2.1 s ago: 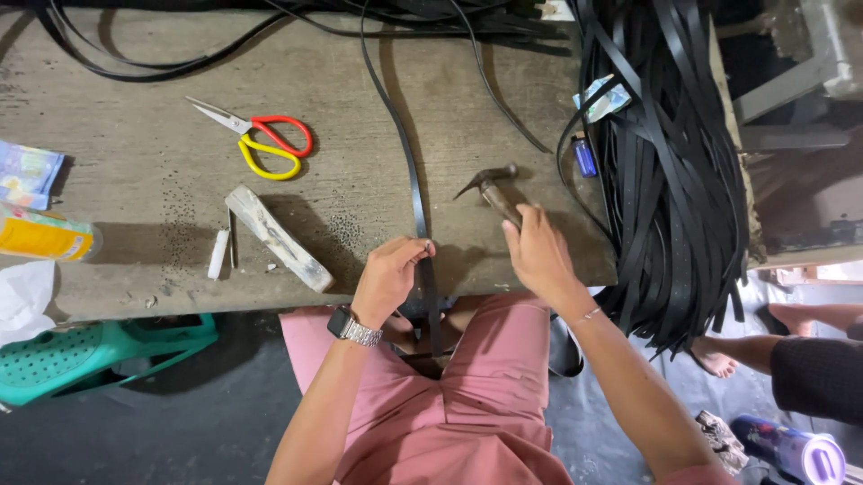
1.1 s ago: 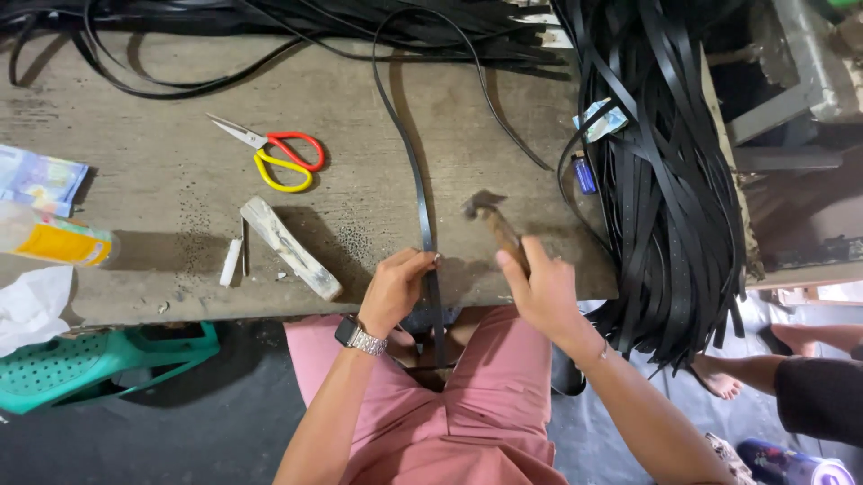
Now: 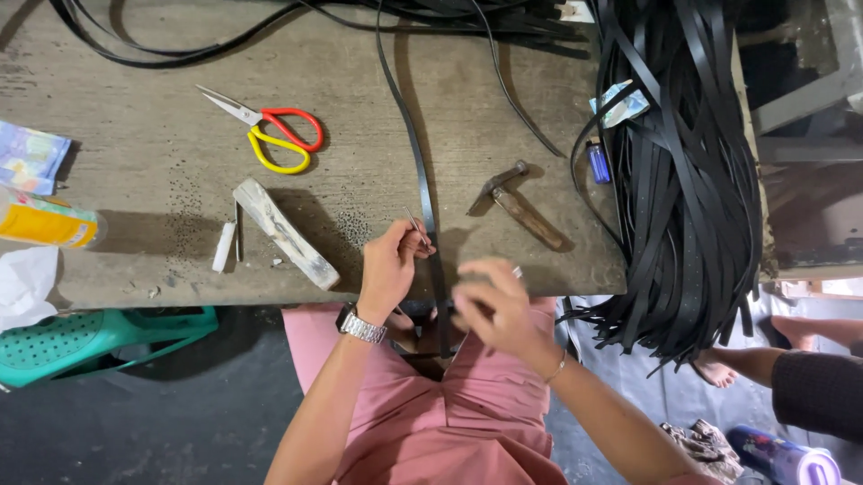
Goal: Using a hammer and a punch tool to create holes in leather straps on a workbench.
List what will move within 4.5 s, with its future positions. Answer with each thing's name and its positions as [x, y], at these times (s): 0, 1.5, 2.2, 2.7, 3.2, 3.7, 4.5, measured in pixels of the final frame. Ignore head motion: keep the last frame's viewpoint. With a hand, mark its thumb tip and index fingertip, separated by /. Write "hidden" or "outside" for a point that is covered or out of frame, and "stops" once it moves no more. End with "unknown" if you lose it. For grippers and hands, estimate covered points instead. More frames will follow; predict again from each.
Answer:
wooden-handled hammer: [514, 206] [514, 206] [501, 225] [482, 249] [517, 203] [521, 210] [521, 210]
thin metal hole punch: [419, 230] [428, 239] [437, 249] [439, 251] [440, 248] [411, 224] [423, 233]
left hand: [413, 231]/[421, 236] [421, 241]/[436, 250] [430, 248]/[439, 252] [433, 248]/[440, 252] [437, 246]/[443, 252] [409, 225]/[421, 235] [426, 233]/[434, 244]
right hand: [453, 304]/[456, 298] [434, 293]/[443, 253] [508, 246]/[524, 262] [497, 274]/[516, 276] [515, 228]/[528, 208] [433, 276]/[442, 245] [433, 283]/[445, 248]

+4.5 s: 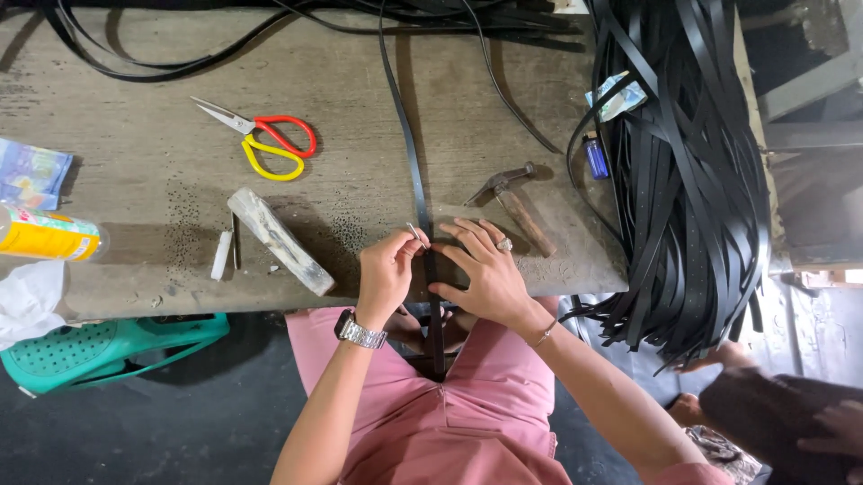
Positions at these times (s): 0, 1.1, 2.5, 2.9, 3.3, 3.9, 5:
wooden-handled hammer: [515, 209] [499, 236] [511, 200] [511, 200] [511, 200] [478, 236] [513, 201]
right hand: [428, 286]/[440, 250] [503, 270]/[502, 259] [430, 280]/[440, 254] [429, 280]/[440, 255] [489, 236]/[497, 226] [486, 266]/[502, 268] [439, 256]/[442, 228]

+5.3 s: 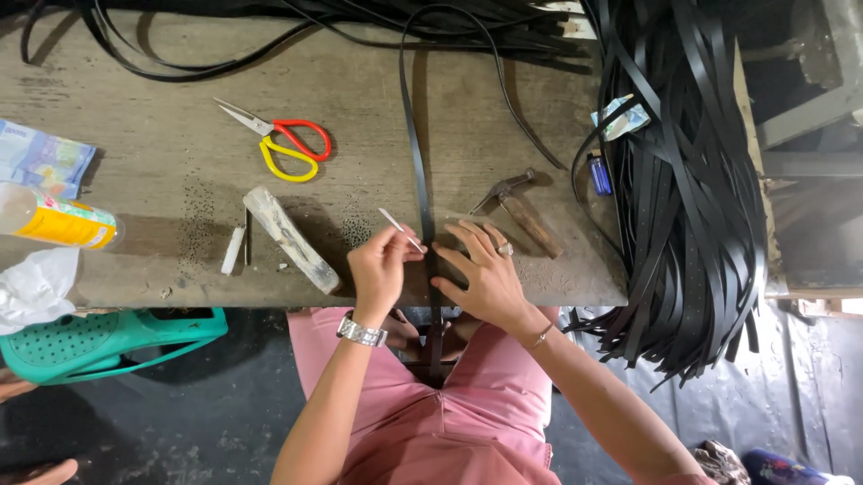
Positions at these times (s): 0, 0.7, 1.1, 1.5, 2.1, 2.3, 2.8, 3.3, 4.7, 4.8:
wooden-handled hammer: [519, 213] [519, 213] [516, 209] [495, 232] [474, 249] [510, 215] [519, 206] [519, 206] [505, 241] [488, 242]
thin metal hole punch: [402, 229] [424, 242] [431, 246] [434, 249] [437, 255] [437, 253] [433, 247] [417, 236] [435, 247] [435, 247]
left hand: [407, 234]/[418, 241] [425, 243]/[432, 251] [426, 250]/[437, 257] [431, 251]/[437, 256] [432, 252]/[437, 257] [434, 252]/[439, 255] [429, 251]/[437, 255] [419, 236]/[427, 246] [430, 249]/[437, 254] [430, 249]/[438, 253]
right hand: [430, 278]/[439, 252] [432, 289]/[438, 257] [503, 238]/[521, 213] [497, 260]/[511, 264] [482, 277]/[501, 276] [510, 238]/[528, 239] [435, 273]/[436, 238] [431, 285]/[443, 258] [495, 273]/[513, 279] [492, 276]/[511, 278]

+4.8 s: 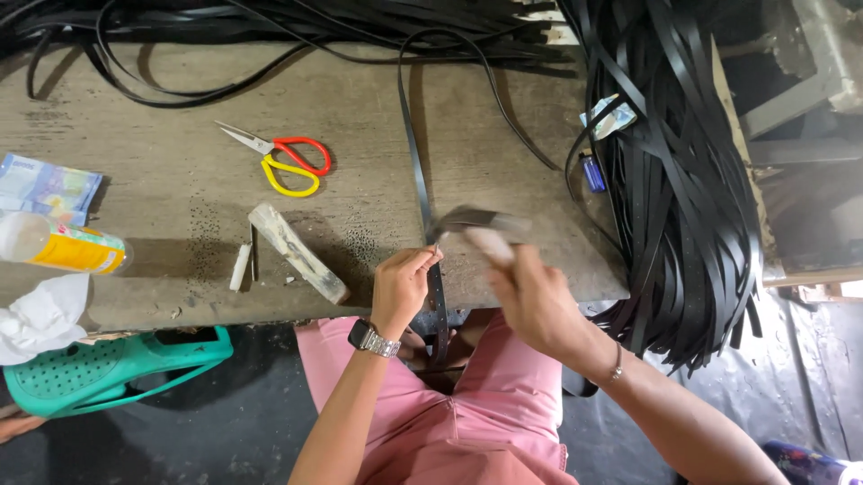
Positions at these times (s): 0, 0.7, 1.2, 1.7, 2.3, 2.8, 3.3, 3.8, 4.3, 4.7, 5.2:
wooden-handled hammer: [488, 242] [516, 210] [516, 210] [516, 210] [516, 210] [490, 227] [469, 249] [507, 205] stops
thin metal hole punch: [437, 252] [435, 249] [400, 235] [424, 244] [427, 250] [435, 255] [436, 258] [434, 251] [405, 239] [424, 246] [427, 247]
left hand: [432, 254]/[440, 258] [432, 255]/[441, 259] [403, 240]/[416, 246] [425, 247]/[432, 256] [421, 255]/[436, 259] [429, 256]/[438, 260] [429, 257]/[440, 261] [432, 256]/[439, 260] [409, 243]/[421, 250] [424, 249]/[434, 256] [424, 251]/[435, 257]
right hand: [494, 276]/[513, 276] [452, 264]/[453, 231] [433, 293]/[439, 258] [434, 302]/[442, 263] [473, 259]/[476, 239] [493, 261]/[508, 263] [478, 278]/[495, 279] [507, 236]/[516, 217] [432, 289]/[440, 262] stops

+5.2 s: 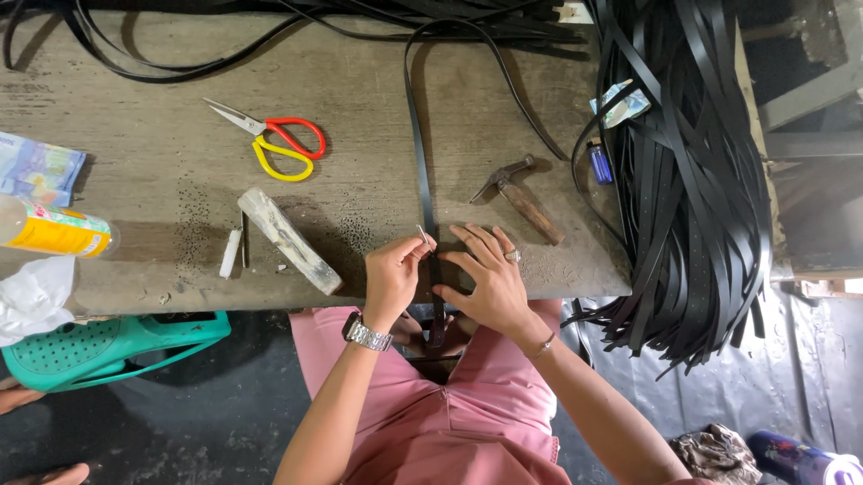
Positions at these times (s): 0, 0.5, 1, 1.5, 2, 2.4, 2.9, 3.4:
wooden-handled hammer: [518, 198] [520, 197] [484, 238] [499, 231] [517, 218] stops
thin metal hole punch: [426, 238] [438, 242] [439, 247] [437, 247] [434, 240] [402, 298] [393, 315] [452, 321]
long black leather strap: [418, 136] [416, 132] [416, 132] [416, 132] [417, 134] [418, 139] [411, 141] [436, 146]
left hand: [424, 242]/[435, 249] [431, 247]/[441, 252] [431, 248]/[442, 251] [431, 247]/[440, 251] [430, 244]/[439, 249] [415, 307]/[423, 306] [400, 328]/[414, 322] [455, 335]/[459, 333]
right hand: [433, 287]/[443, 256] [526, 217]/[540, 214] [495, 267]/[516, 285] [501, 259]/[520, 274] [436, 269]/[450, 242] [430, 278]/[453, 233] [437, 343]/[441, 312] [467, 296]/[452, 275]

